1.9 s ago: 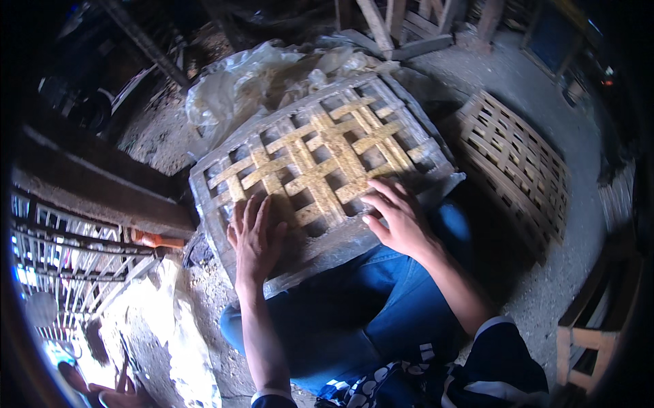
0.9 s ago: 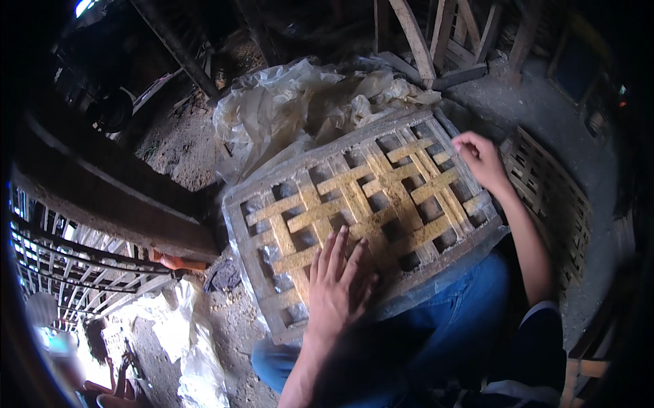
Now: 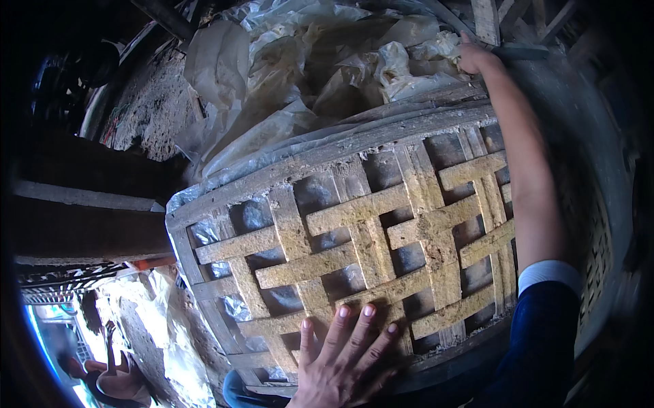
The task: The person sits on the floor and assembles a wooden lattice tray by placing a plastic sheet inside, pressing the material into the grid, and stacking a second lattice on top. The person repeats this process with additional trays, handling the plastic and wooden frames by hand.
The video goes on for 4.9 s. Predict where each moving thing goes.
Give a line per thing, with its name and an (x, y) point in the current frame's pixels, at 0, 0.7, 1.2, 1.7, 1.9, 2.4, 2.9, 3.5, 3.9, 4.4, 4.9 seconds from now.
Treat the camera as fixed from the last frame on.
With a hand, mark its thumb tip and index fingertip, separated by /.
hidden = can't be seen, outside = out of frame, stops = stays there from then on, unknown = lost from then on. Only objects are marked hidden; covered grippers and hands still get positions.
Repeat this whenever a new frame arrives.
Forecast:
translucent plastic sheet: (409, 67) (425, 62) (438, 61) (411, 67) (409, 68) (399, 22) outside hidden hidden hidden (362, 350)
left hand: (394, 371)/(400, 322) (396, 365)/(405, 316) (393, 366)/(404, 319) (393, 369)/(403, 318) (397, 369)/(405, 320) (396, 351)/(396, 304) (399, 344)/(399, 299) (383, 346)/(365, 310) (399, 325)/(392, 243) (184, 243)/(218, 211) (165, 257)/(179, 228)
right hand: (465, 65)/(464, 46) (473, 65)/(470, 50) (472, 61)/(470, 44) (463, 67)/(454, 45) (466, 66)/(459, 46) (471, 2)/outside unknown

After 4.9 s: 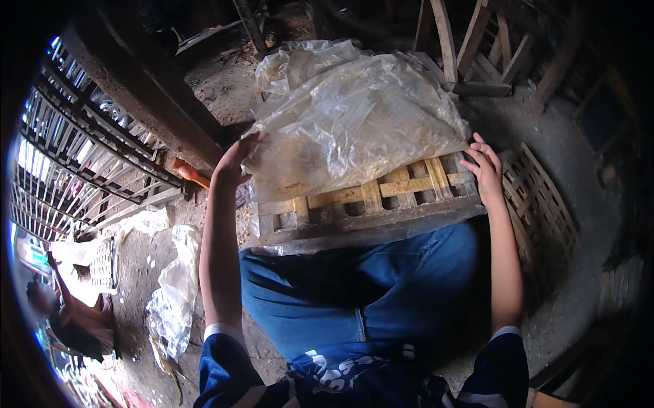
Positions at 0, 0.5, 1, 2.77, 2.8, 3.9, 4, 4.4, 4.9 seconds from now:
translucent plastic sheet: (356, 124) (352, 154) (358, 153) (359, 168) (364, 167) (362, 172) stops
left hand: (258, 131)/(259, 134) (259, 147)/(267, 147) (259, 146)/(267, 148) (369, 207)/(357, 177) (371, 207)/(359, 176) (360, 238)/(354, 205) (362, 244)/(352, 209) (367, 245)/(353, 208) (196, 236)/(177, 223)
right hand: (476, 150)/(472, 142) (459, 156)/(455, 152) (485, 144)/(480, 144) (458, 176)/(466, 152) (474, 173)/(486, 151) (360, 230)/(358, 196) (382, 249)/(375, 215) (463, 208)/(479, 183) (393, 223)/(409, 190)

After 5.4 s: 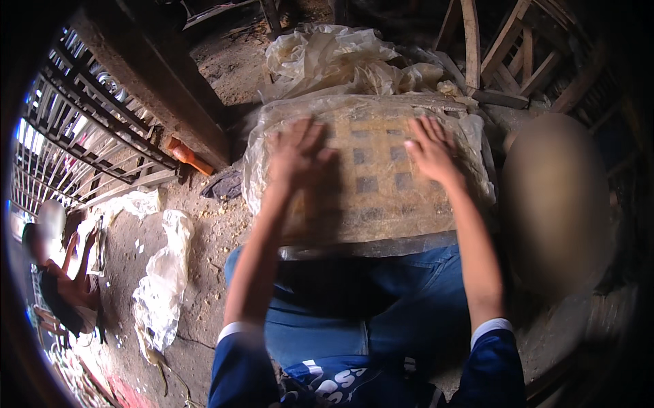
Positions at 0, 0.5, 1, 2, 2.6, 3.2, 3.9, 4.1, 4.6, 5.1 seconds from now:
woven bamboo lattice tray: (535, 237) (535, 237) (535, 237) (535, 237) (547, 250) (544, 241) (583, 205) (587, 171) (474, 128) (372, 147)
left hand: (320, 150)/(308, 124) (357, 142)/(352, 115) (317, 121)/(309, 93) (199, 198)/(182, 179) (334, 189)/(325, 159) (334, 174)/(319, 144) (332, 173)/(318, 144) (325, 166)/(310, 140) (264, 150)/(270, 132) (250, 168)/(258, 174)
right hand: (408, 143)/(414, 121) (378, 135)/(380, 112) (403, 131)/(408, 110) (477, 172)/(489, 150) (509, 201)/(524, 190) (520, 276)/(529, 269) (622, 213)/(624, 211) unknown

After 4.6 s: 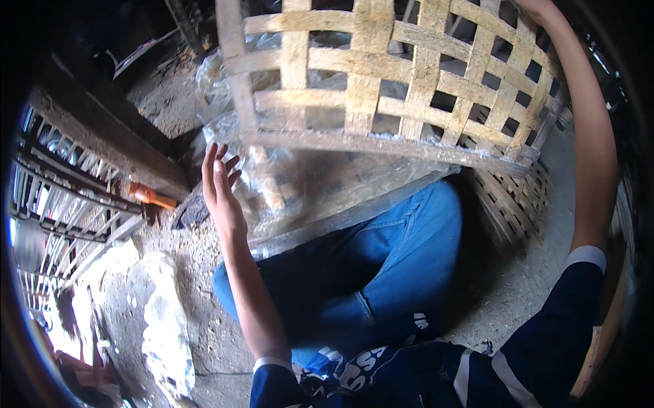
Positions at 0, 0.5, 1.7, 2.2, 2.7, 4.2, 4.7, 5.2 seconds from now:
woven bamboo lattice tray: (393, 76) (316, 126) (316, 156) (316, 154) (318, 153) (316, 148) stops
left hand: (215, 160)/(216, 145) (207, 183)/(217, 188) (222, 200)/(224, 210) (221, 197)/(217, 199) (219, 186)/(208, 182) (342, 197)/(348, 181) (334, 191)/(343, 185) (335, 194)/(348, 190)
right hand: outside (331, 32)/(336, 33) (361, 189)/(356, 175) (350, 189)/(354, 180) (348, 186)/(354, 183) (373, 169)/(367, 164) (370, 170)/(364, 167) (370, 174)/(363, 172)

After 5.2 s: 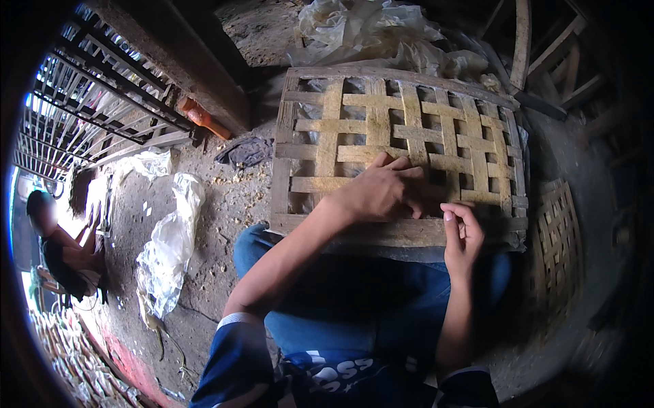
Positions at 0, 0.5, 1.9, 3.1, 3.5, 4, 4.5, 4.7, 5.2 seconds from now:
left hand: (403, 215)/(417, 217) (406, 190)/(414, 185) (317, 116)/(294, 87) (319, 118)/(294, 87) (312, 120)/(291, 90) (312, 120)/(292, 89) (297, 118)/(284, 87) (297, 118)/(282, 89) (317, 126)/(289, 89)
right hand: (447, 214)/(441, 207) (450, 210)/(446, 204) (386, 78)/(395, 86) (377, 79)/(390, 84) (373, 78)/(383, 84) (424, 67)/(422, 72) (508, 310)/(510, 308) (505, 318)/(507, 314) (455, 115)/(460, 112)

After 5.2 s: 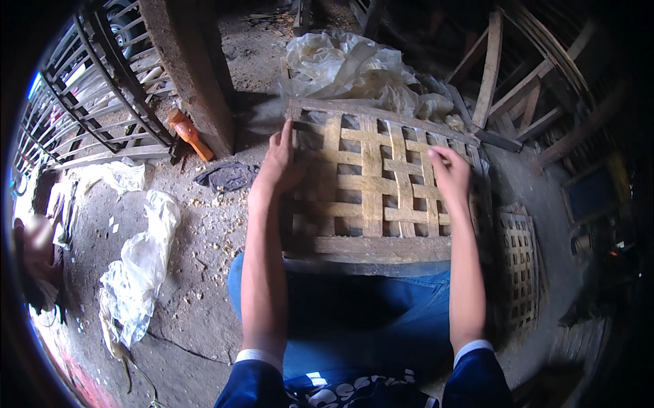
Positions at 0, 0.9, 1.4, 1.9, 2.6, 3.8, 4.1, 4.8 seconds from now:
left hand: (310, 155)/(287, 117) (315, 167)/(299, 121) (315, 167)/(300, 120) (303, 160)/(296, 117) (302, 158)/(287, 119) (302, 159)/(292, 121) (303, 158)/(291, 118) (294, 157)/(286, 119)
right hand: (432, 153)/(435, 150) (398, 125)/(406, 132) (420, 124)/(419, 128) (500, 280)/(497, 294) (471, 249)/(475, 241) (451, 233)/(455, 232) (446, 252)/(452, 241) (442, 250)/(446, 242)

